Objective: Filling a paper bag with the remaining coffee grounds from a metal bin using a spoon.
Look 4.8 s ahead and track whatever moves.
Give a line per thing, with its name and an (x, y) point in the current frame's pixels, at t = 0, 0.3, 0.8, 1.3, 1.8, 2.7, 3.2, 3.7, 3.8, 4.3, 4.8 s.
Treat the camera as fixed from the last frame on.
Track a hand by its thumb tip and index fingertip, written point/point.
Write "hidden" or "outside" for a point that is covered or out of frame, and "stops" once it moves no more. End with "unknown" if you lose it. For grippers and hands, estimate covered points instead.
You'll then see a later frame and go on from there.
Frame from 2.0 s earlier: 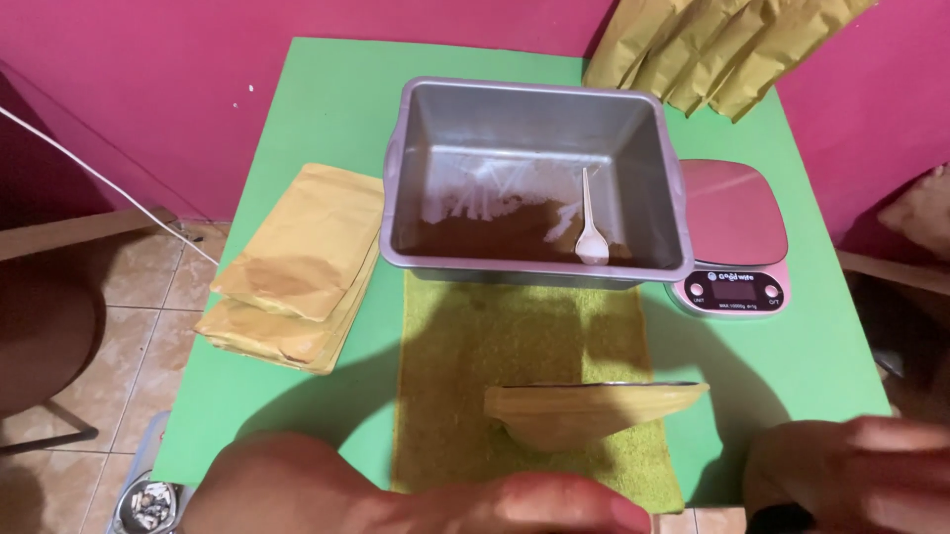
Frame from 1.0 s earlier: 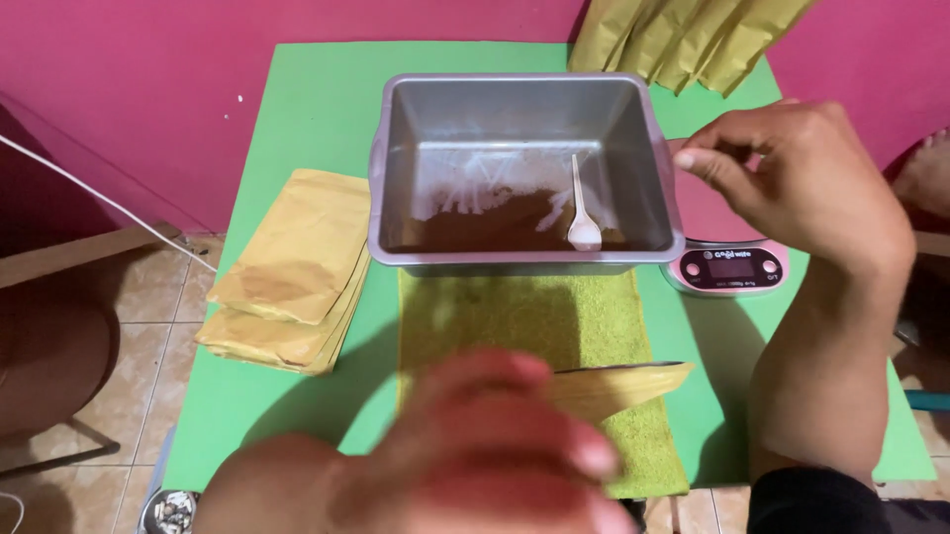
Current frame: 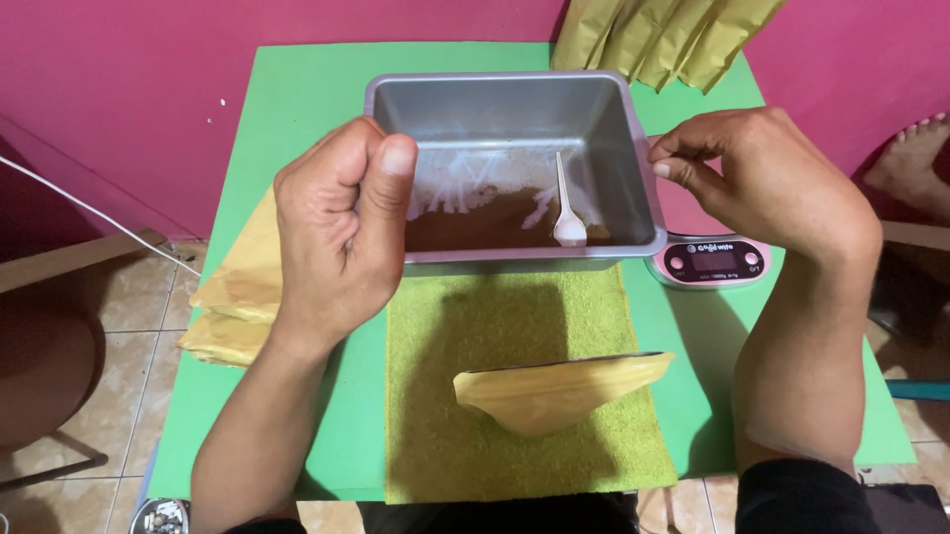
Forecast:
left hand: (403, 143)/(373, 211) (450, 149)/(434, 191) (487, 183)/(462, 182) (474, 9)/(454, 49) (467, 75)/(459, 73) (471, 97)/(457, 103) (466, 105)/(462, 106) (467, 77)/(459, 68) (467, 76)/(465, 70) (464, 76)/(468, 79) (465, 76)/(467, 79)
right hand: (657, 169)/(656, 170) (658, 164)/(652, 163) (610, 165)/(608, 156) (495, 59)/(527, 81) (508, 61)/(531, 98) (511, 50)/(536, 96) (508, 85)/(514, 90) (497, 68)/(510, 70) (494, 82)/(503, 65) (497, 111)/(517, 74) (513, 135)/(520, 77)

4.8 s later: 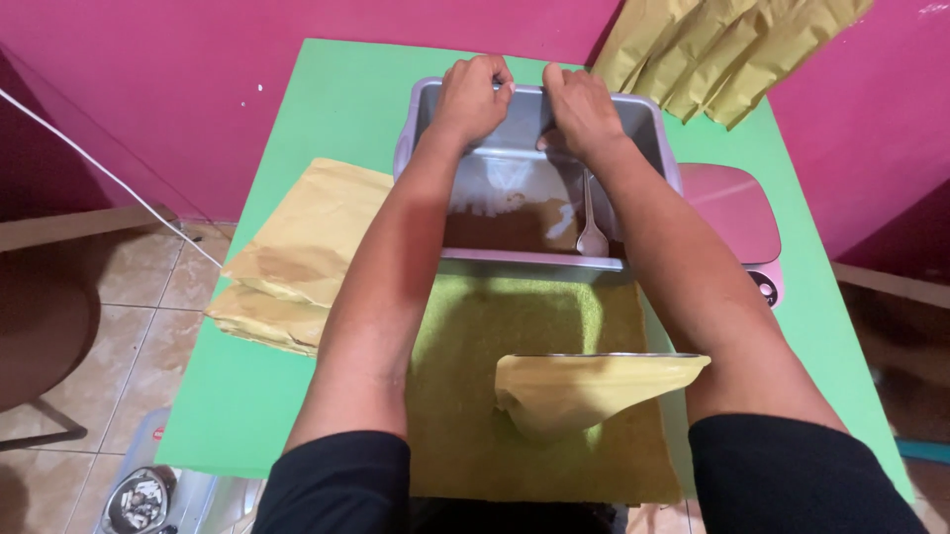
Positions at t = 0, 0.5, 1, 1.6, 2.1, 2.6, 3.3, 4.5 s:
left hand: (506, 84)/(508, 87) (509, 78)/(509, 89) (494, 63)/(499, 68) (516, 71)/(499, 91) (514, 68)/(495, 96) (499, 77)/(500, 89) (502, 78)/(500, 96) (503, 76)/(503, 72)
right hand: (542, 146)/(557, 92) (528, 146)/(539, 62) (502, 106)/(520, 113) (507, 144)/(532, 150) (511, 124)/(539, 126) (514, 110)/(543, 93) (536, 157)/(545, 107) (522, 121)/(545, 135)

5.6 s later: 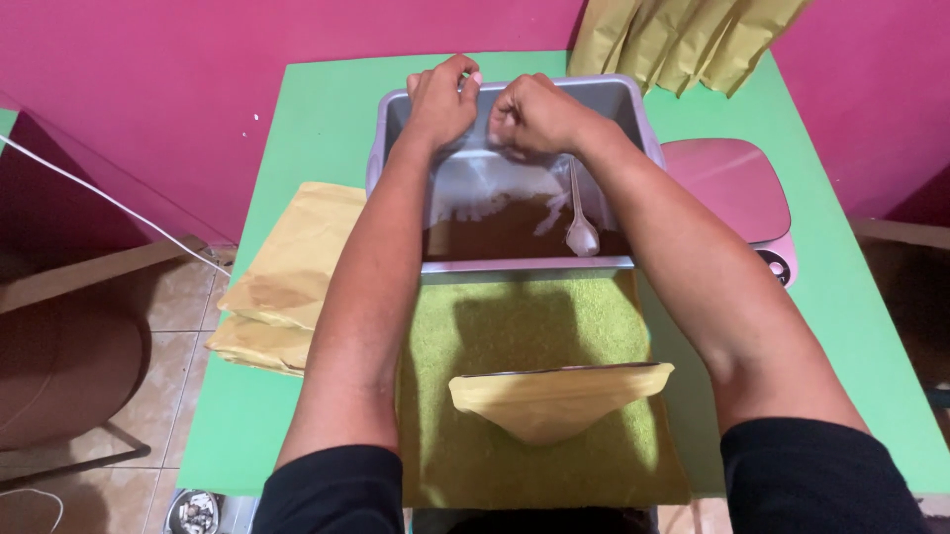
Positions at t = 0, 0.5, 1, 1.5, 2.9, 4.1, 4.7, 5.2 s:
white plastic spoon: (579, 221) (579, 221) (579, 221) (579, 221) (579, 221) (579, 221) (579, 220) (567, 181)
left hand: (474, 79)/(478, 79) (476, 79)/(480, 82) (475, 80)/(480, 84) (479, 78)/(483, 91) (492, 93)/(485, 86) (494, 75)/(490, 75) (481, 49)/(471, 67) (438, 94)/(473, 59)
right hand: (505, 136)/(503, 148) (500, 103)/(486, 152) (480, 121)/(507, 124) (497, 78)/(502, 133) (520, 114)/(546, 80) (499, 117)/(537, 121) (567, 179)/(553, 166) (613, 154)/(623, 146)

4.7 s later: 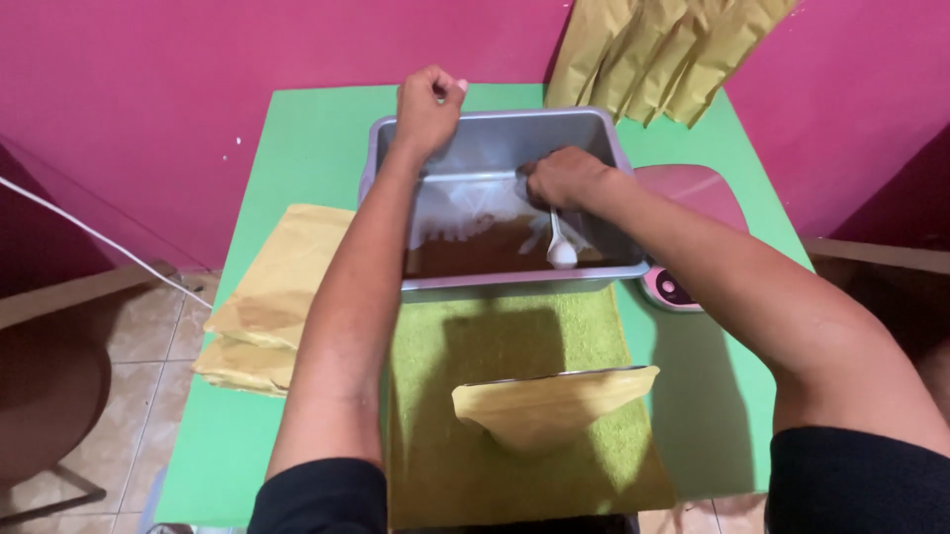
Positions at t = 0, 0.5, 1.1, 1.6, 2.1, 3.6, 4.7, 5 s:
white plastic spoon: (558, 237) (548, 201) (429, 172) (429, 192) (429, 214) (424, 203) (419, 200) (419, 219)
left hand: (463, 80)/(454, 96) (423, 120)/(457, 89) (383, 137)/(375, 131) (376, 136)/(377, 130) (369, 126)/(383, 139) (397, 111)/(400, 128) (386, 90)/(398, 135) (385, 91)/(401, 133)
right hand: (546, 200)/(532, 188) (588, 176)/(596, 169) (455, 173)/(452, 172) (459, 186)/(454, 193) (452, 217)/(447, 223) (467, 194)/(459, 207) (447, 194)/(427, 201) (447, 211)/(427, 215)

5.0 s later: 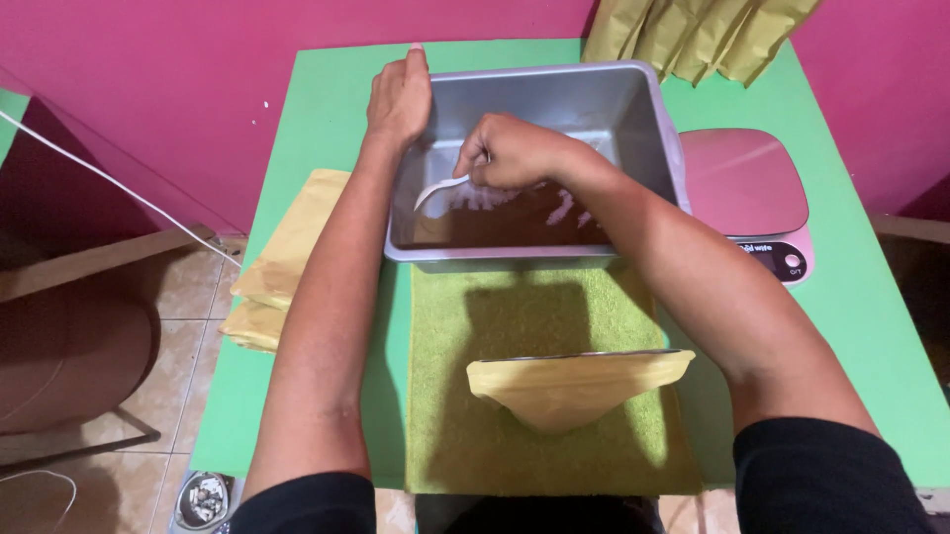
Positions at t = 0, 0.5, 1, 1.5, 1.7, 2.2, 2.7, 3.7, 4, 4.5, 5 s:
white plastic spoon: (444, 185) (440, 184) (439, 169) (434, 194) (432, 195) (457, 209) (460, 187) (465, 145) (469, 131) (481, 131) (597, 88)
left hand: (412, 46)/(428, 93) (411, 45)/(428, 92) (412, 45)/(428, 93) (411, 48)/(428, 95) (413, 44)/(429, 90) (458, 66)/(461, 44) (845, 88)/(931, 81) (491, 66)/(490, 72) (494, 61)/(490, 76) (505, 59)/(494, 73) (506, 64)/(485, 67)
right hand: (474, 177)/(453, 181) (472, 176)/(451, 185) (470, 166)/(455, 169) (468, 182)/(449, 191) (469, 187)/(447, 193) (491, 197)/(471, 206) (520, 198)/(506, 200) (502, 145)/(481, 156) (514, 142)/(501, 148) (528, 130)/(529, 126) (662, 101)/(654, 109)

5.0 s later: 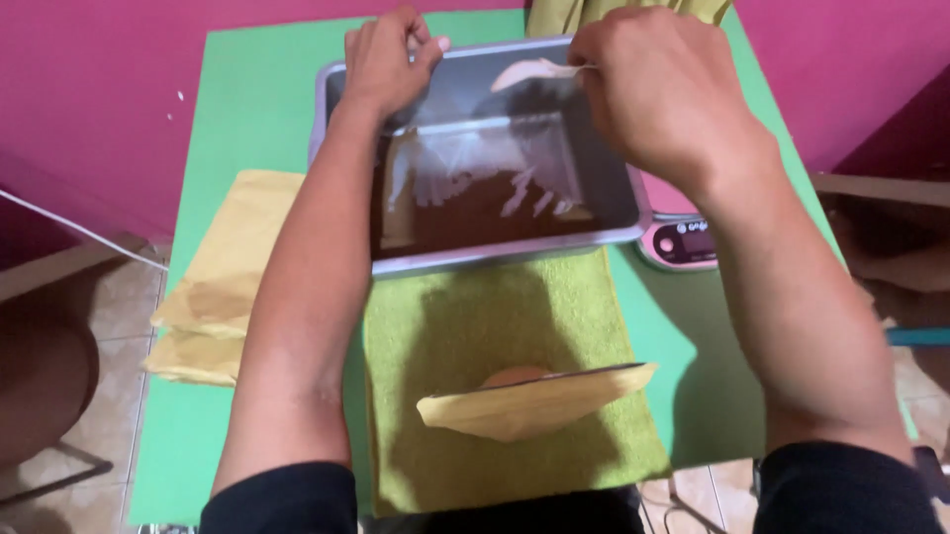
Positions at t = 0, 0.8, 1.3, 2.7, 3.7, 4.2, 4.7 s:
grey rectangular metal bin: (478, 156) (480, 155) (459, 123) (479, 168) (478, 171) (469, 177) (468, 177)
white plastic spoon: (540, 70) (545, 124) (561, 67) (393, 176) (401, 225) (396, 212) (388, 230)
left hand: (444, 42)/(421, 46) (343, 53)/(286, 61) (305, 124)/(286, 111) (340, 118)/(334, 137) (492, 48)/(456, 80) (488, 48)/(457, 75) (478, 54)/(451, 84)
right hand: (609, 82)/(601, 90) (599, 132)/(583, 132) (600, 88)/(605, 88) (418, 177)/(408, 185) (425, 207)/(434, 221) (392, 199)/(411, 198) (397, 223)/(402, 224)

